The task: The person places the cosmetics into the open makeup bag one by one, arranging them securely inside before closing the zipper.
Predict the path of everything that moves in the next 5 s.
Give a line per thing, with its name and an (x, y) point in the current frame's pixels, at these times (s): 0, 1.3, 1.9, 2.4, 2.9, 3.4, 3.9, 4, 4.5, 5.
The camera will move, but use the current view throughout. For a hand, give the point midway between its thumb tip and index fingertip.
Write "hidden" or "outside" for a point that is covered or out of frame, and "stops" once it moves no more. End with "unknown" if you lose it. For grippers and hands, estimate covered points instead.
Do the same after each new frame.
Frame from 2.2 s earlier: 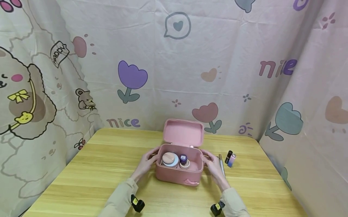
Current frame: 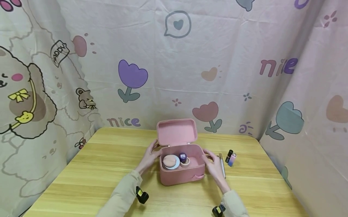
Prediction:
left hand: (155, 146) (149, 139) (147, 143) (145, 139) (147, 133) (144, 135) (145, 137) (145, 137) stops
right hand: (200, 154) (203, 154) (203, 150) (201, 156) (200, 155) (199, 153) (199, 151) (199, 151) (197, 148) (196, 146)

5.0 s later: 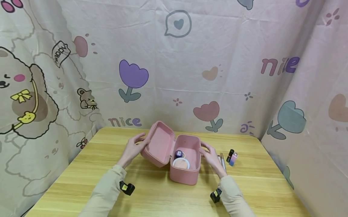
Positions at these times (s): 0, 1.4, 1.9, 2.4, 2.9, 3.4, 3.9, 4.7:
thin white makeup brush: (220, 160) (222, 178) (222, 178) (217, 159) (220, 173) (218, 167) (214, 160) (211, 148)
right hand: (197, 146) (216, 166) (217, 166) (218, 165) (217, 165) (214, 161) (209, 155) (206, 142)

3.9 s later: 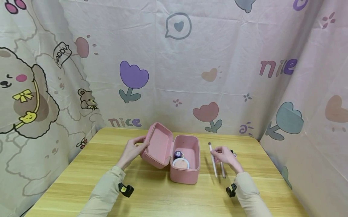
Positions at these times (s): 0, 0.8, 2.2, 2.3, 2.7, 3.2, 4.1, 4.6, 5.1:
thin white makeup brush: (213, 160) (211, 148) (190, 143) (190, 143) (189, 147) (187, 160) stops
right hand: (208, 155) (206, 142) (184, 138) (184, 139) (184, 143) (187, 142) (204, 143) (209, 152) (211, 163)

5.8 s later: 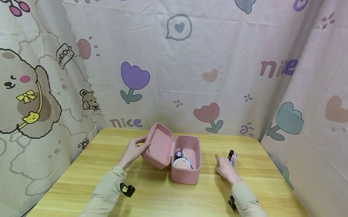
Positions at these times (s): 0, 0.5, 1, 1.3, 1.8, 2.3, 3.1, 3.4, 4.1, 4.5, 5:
metallic cosmetic pencil: (220, 164) (219, 167) (218, 167) (215, 165) (212, 158) (210, 149) (199, 139) (193, 140) (191, 145) (190, 159) (190, 159)
right hand: (217, 171) (218, 167) (214, 165) (211, 162) (209, 155) (206, 146) (195, 136) (189, 138) (187, 144) (189, 142) (195, 140)

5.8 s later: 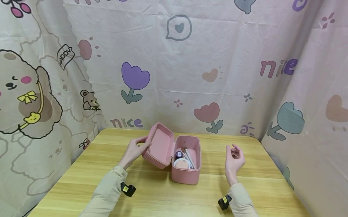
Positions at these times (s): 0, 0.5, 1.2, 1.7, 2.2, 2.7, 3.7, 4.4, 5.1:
pink and blue lipstick: (234, 159) (234, 159) (233, 159) (233, 160) (233, 160) (233, 156) (221, 143) (205, 136) (194, 139)
right hand: (228, 146) (235, 153) (232, 154) (232, 155) (235, 154) (235, 150) (223, 138) (204, 130) (191, 133)

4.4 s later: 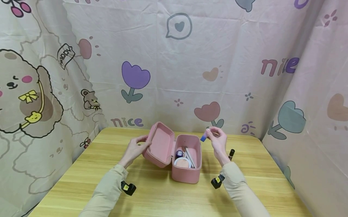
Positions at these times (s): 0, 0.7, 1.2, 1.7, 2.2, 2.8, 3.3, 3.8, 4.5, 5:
pink and blue lipstick: (205, 136) (194, 138) (192, 142) (191, 147) stops
right hand: (205, 130) (191, 133) (188, 138) (187, 142) (189, 143) (200, 135) (230, 136) (240, 142) (233, 146) (230, 147)

